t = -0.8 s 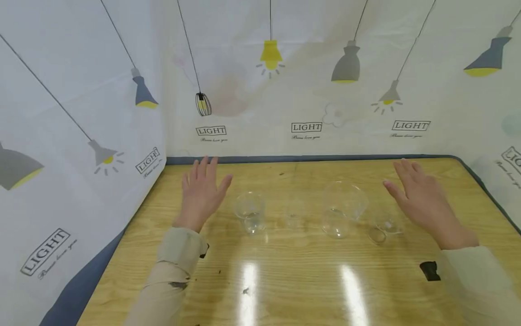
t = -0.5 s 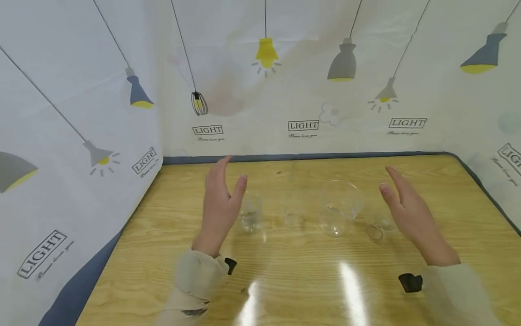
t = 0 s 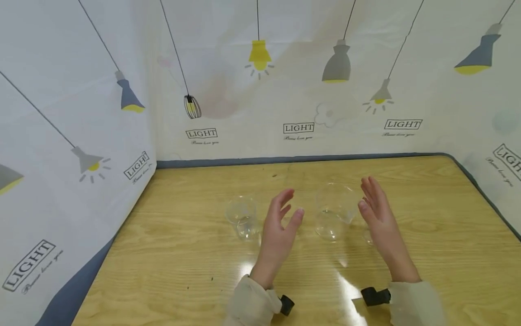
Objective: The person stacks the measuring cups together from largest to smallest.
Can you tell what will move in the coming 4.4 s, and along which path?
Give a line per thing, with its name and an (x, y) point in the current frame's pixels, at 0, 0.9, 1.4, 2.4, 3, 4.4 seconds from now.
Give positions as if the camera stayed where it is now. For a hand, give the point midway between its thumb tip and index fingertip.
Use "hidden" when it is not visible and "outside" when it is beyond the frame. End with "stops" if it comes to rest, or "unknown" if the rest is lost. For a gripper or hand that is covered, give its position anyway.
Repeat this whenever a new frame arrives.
largest clear measuring cup: (335, 211) (332, 211) (331, 213) (321, 222) (313, 233) (297, 243)
left hand: (296, 197) (314, 205) (312, 207) (310, 212) (306, 223) (291, 232)
right hand: (361, 188) (343, 197) (337, 202) (323, 216) (315, 226) (297, 235)

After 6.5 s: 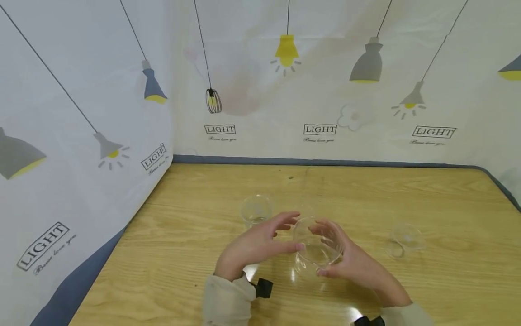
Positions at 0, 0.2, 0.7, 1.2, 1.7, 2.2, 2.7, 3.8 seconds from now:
left hand: (301, 224) (293, 212) (273, 191) (268, 194) (267, 198) (268, 199) (266, 199) (263, 201)

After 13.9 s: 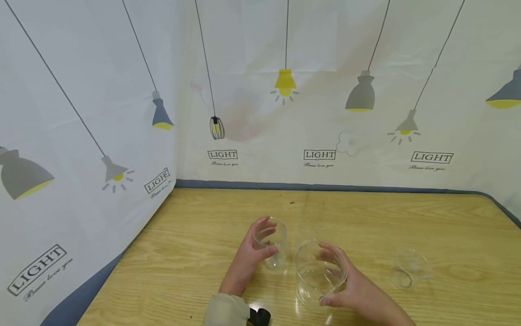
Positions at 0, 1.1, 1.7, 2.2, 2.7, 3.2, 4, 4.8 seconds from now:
medium clear measuring cup: (272, 242) (270, 235) (273, 228) (274, 226) (277, 225) (283, 227) (290, 232) (301, 236)
left hand: (273, 229) (270, 219) (272, 214) (273, 212) (274, 212) (281, 214) (287, 216) (299, 221)

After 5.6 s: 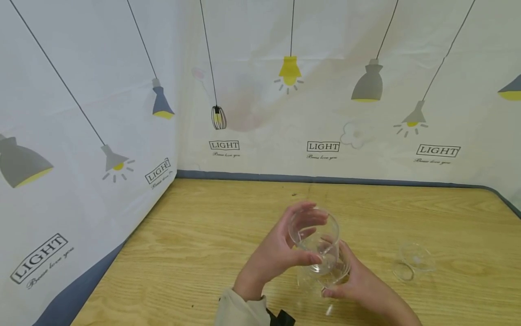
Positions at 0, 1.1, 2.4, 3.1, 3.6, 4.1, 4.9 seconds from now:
medium clear measuring cup: (315, 238) (321, 250) (323, 256) stops
left hand: (316, 224) (323, 238) (325, 245) stops

